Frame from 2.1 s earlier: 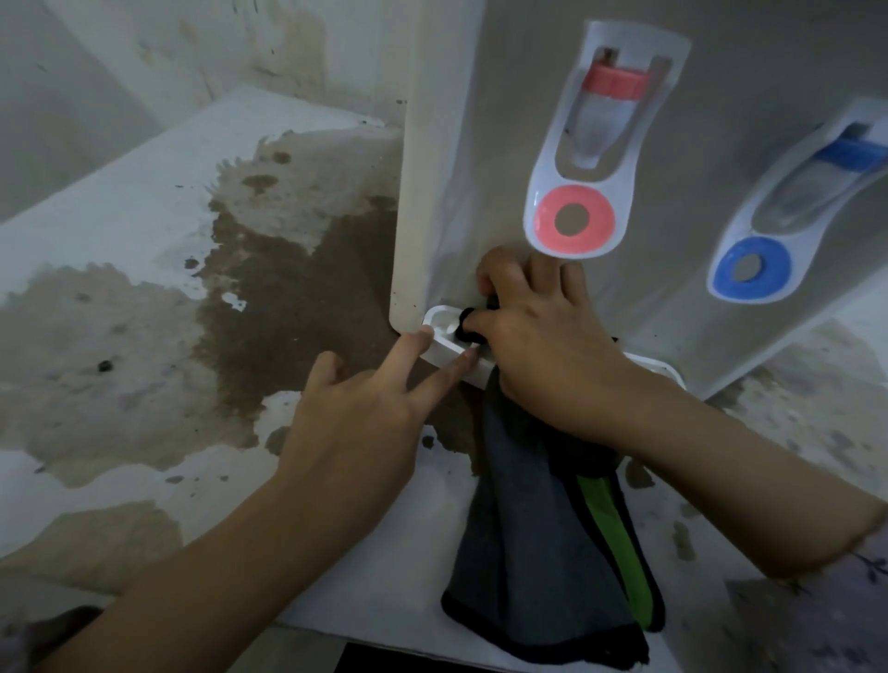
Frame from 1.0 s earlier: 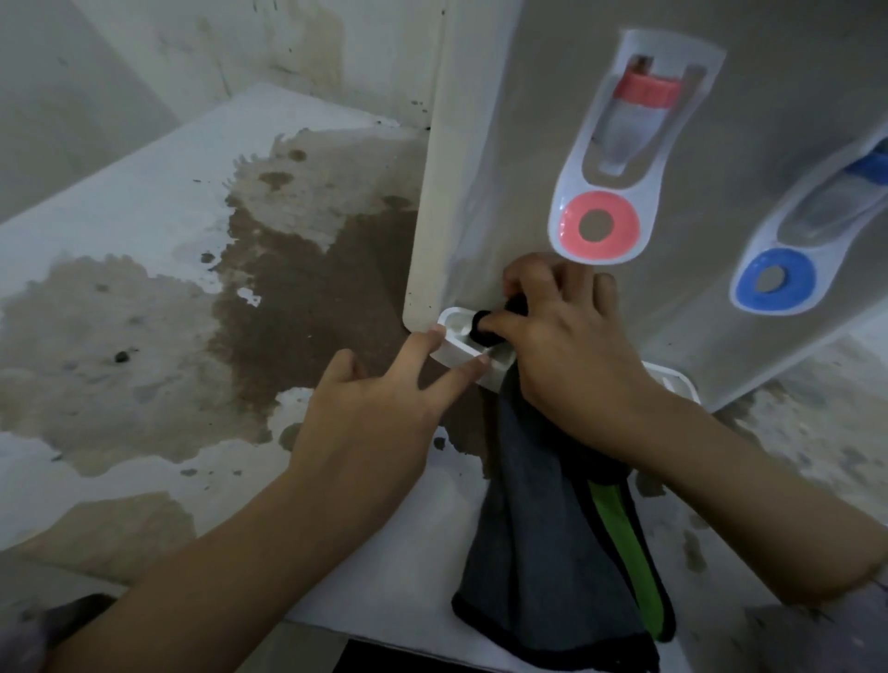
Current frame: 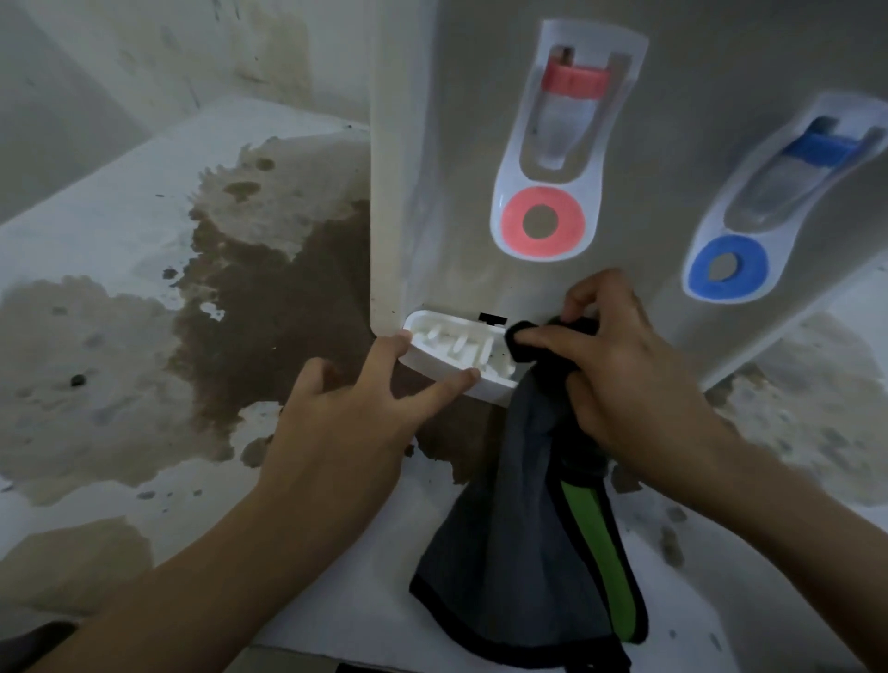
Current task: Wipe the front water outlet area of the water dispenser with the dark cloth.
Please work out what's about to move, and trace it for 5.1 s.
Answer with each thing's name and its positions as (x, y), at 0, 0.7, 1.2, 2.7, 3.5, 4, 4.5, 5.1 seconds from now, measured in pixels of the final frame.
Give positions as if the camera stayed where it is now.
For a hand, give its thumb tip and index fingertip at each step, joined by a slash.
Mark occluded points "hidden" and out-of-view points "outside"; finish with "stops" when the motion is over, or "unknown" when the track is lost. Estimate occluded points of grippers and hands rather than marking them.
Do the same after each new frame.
two-sided dark gray and green cloth: (531, 516) (532, 525) (531, 522) (572, 502) (572, 508) (552, 512) (600, 494) (592, 505)
left hand: (363, 413)/(453, 355) (393, 416)/(454, 360) (377, 424)/(449, 358) (377, 402)/(447, 355) (403, 381)/(436, 366) (336, 396)/(369, 382) (419, 413)/(461, 380) (465, 396)/(486, 373)
right hand: (568, 358)/(520, 330) (534, 361)/(500, 365) (534, 345)/(501, 348) (671, 394)/(647, 402) (622, 410)/(578, 399) (461, 387)/(436, 375) (679, 440)/(637, 445) (562, 353)/(536, 342)

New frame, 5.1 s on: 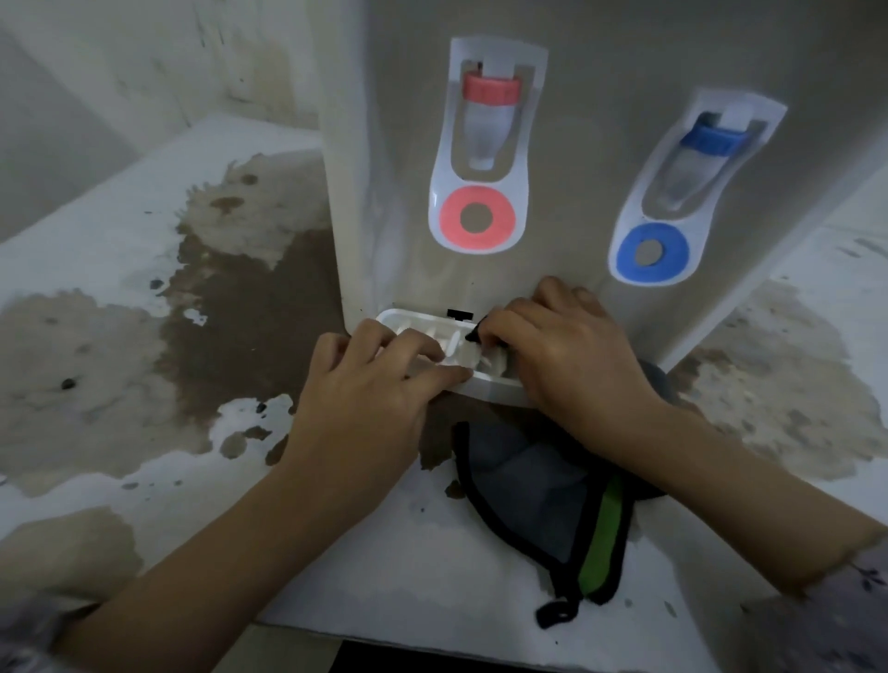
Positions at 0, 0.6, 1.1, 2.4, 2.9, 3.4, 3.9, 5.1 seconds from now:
left hand: (430, 385)/(452, 364) (425, 400)/(459, 373) (415, 402)/(455, 366) (406, 403)/(455, 367) (415, 400)/(455, 368) (414, 402)/(454, 368) (441, 403)/(465, 374) (442, 400)/(474, 380)
right hand: (525, 343)/(499, 334) (513, 363)/(485, 322) (512, 375)/(477, 340) (523, 368)/(501, 349) (524, 333)/(502, 305) (529, 361)/(489, 345) (606, 347)/(577, 325) (500, 369)/(472, 357)

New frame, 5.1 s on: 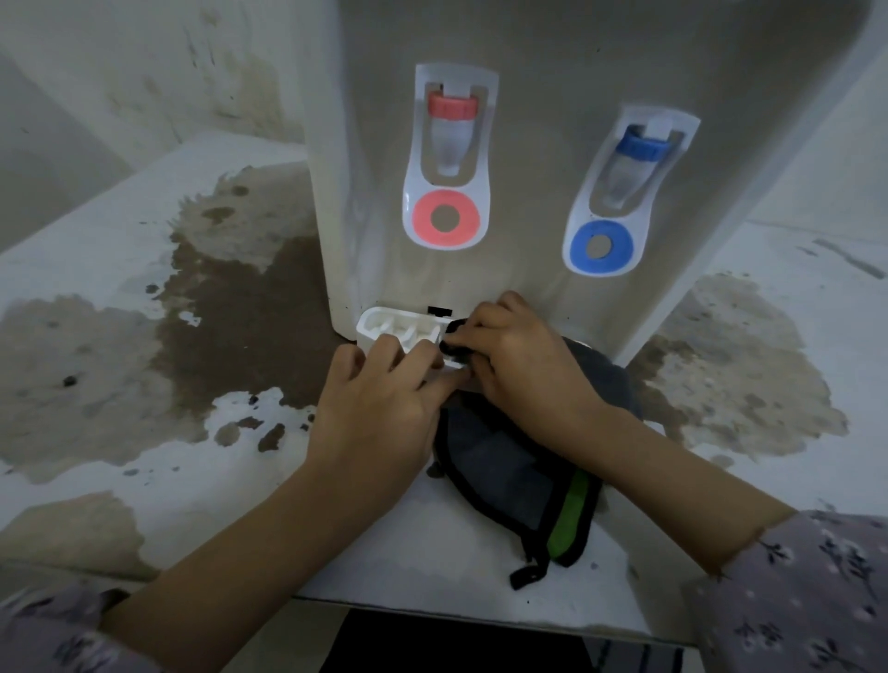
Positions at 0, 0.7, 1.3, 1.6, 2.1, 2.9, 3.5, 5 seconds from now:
left hand: (422, 388)/(451, 369) (435, 390)/(471, 363) (437, 393)/(473, 361) (440, 391)/(475, 363) (429, 393)/(473, 361) (436, 390)/(467, 360) (502, 406)/(458, 367) (493, 409)/(452, 361)
right hand: (476, 359)/(450, 350) (518, 348)/(505, 348) (513, 324)/(514, 316) (496, 351)/(506, 336) (500, 356)/(515, 367) (510, 347)/(502, 356) (474, 382)/(490, 348) (484, 367)/(489, 361)

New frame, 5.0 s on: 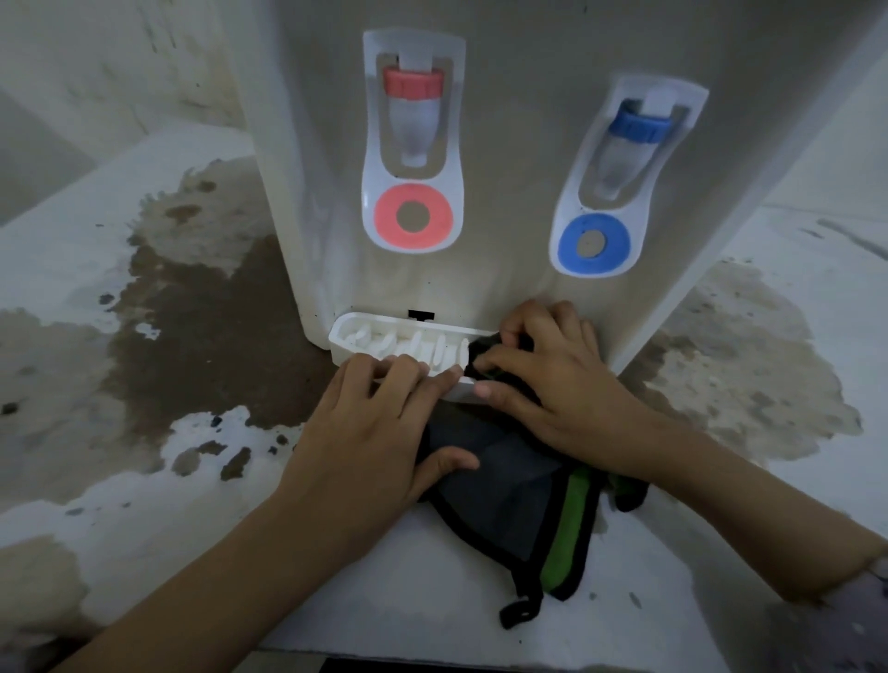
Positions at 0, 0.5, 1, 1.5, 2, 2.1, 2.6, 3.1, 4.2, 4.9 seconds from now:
two-sided dark gray and green cloth: (527, 479) (526, 484) (546, 477) (543, 482) (543, 475) (543, 473) (548, 477) (554, 474) stops
left hand: (479, 426)/(435, 369) (469, 407)/(422, 365) (524, 425)/(470, 376) (526, 452)/(462, 390) (523, 453)/(460, 384) (522, 456)/(462, 383) (523, 459)/(462, 384) (531, 456)/(493, 382) (530, 461)/(489, 380) (528, 462)/(501, 383)
right hand: (469, 378)/(476, 368) (520, 402)/(490, 384) (553, 358)/(514, 342) (540, 369)/(507, 358) (559, 375)/(507, 369) (573, 364)/(535, 366) (583, 397)/(529, 364) (574, 374)/(548, 370) (588, 379)/(547, 366) (596, 369)/(588, 369)

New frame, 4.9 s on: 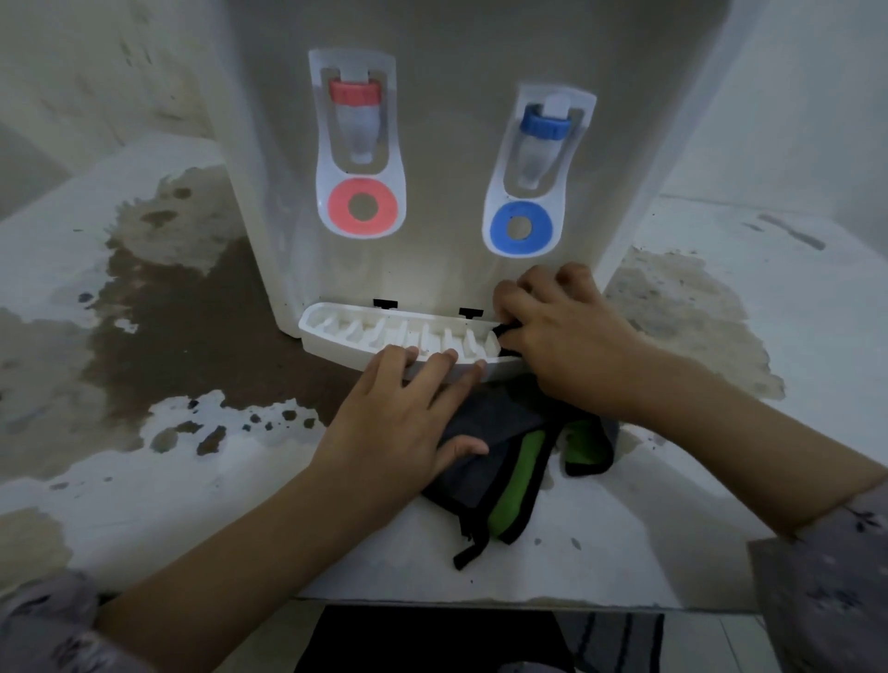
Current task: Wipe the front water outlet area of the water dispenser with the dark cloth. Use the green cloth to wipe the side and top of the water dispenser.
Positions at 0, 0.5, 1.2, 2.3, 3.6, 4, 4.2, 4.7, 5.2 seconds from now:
two-sided dark gray and green cloth: (513, 441) (512, 442) (512, 442) (515, 435) (520, 434) (519, 413) (529, 405) (554, 349) (587, 359)
left hand: (481, 428)/(458, 362) (481, 427)/(467, 364) (483, 424)/(467, 364) (482, 426)/(466, 376) (510, 394)/(515, 340) (569, 337)/(561, 311) (543, 230)/(586, 246) (567, 163)/(570, 192) (513, 235)/(473, 258)
right hand: (539, 342)/(537, 347) (537, 344)/(535, 358) (548, 345)/(555, 347) (570, 349)/(561, 350) (557, 339)/(542, 313) (592, 276)/(569, 264) (613, 179)/(592, 208) outside outside

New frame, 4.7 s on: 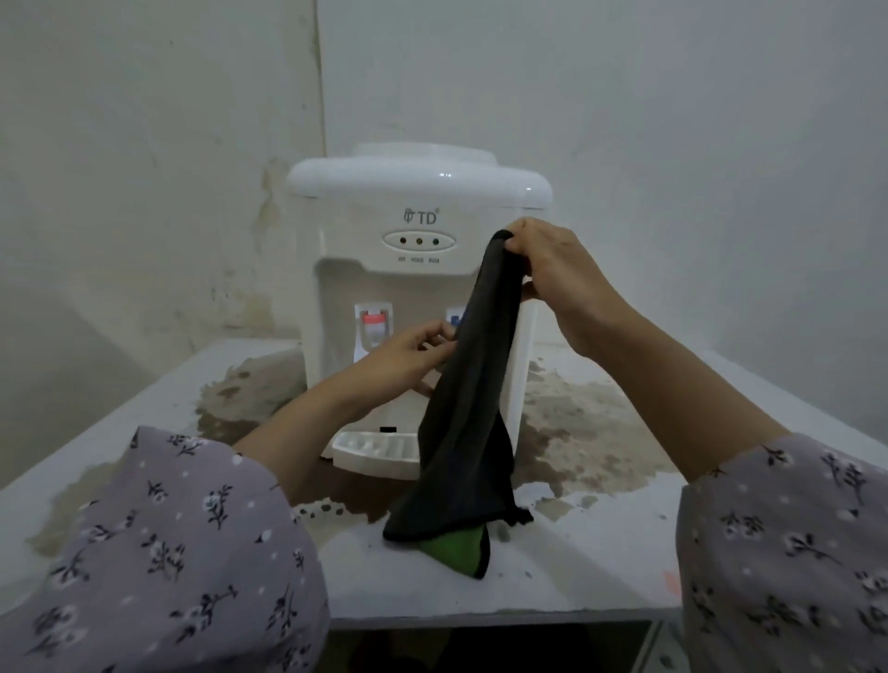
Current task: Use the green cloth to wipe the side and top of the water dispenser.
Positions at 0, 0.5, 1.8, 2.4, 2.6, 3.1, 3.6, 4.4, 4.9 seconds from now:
two-sided dark gray and green cloth: (468, 416) (486, 422) (441, 447) (422, 432) (426, 445) (441, 441) (427, 462) (434, 507) (476, 419)
left hand: (464, 343)/(470, 353) (444, 371)/(433, 385) (418, 318)/(433, 334) (408, 331)/(438, 361) (424, 360)/(431, 352) (413, 351)/(420, 312) (421, 384)/(415, 331) (412, 430)/(398, 424) (438, 397)/(439, 380)
right hand: (511, 236)/(499, 251) (561, 232)/(568, 242) (469, 306)/(458, 280) (453, 368)/(435, 358) (456, 389)/(451, 388) (461, 392)/(440, 395) (447, 397)/(425, 439) (437, 461)/(441, 466) (507, 378)/(506, 382)

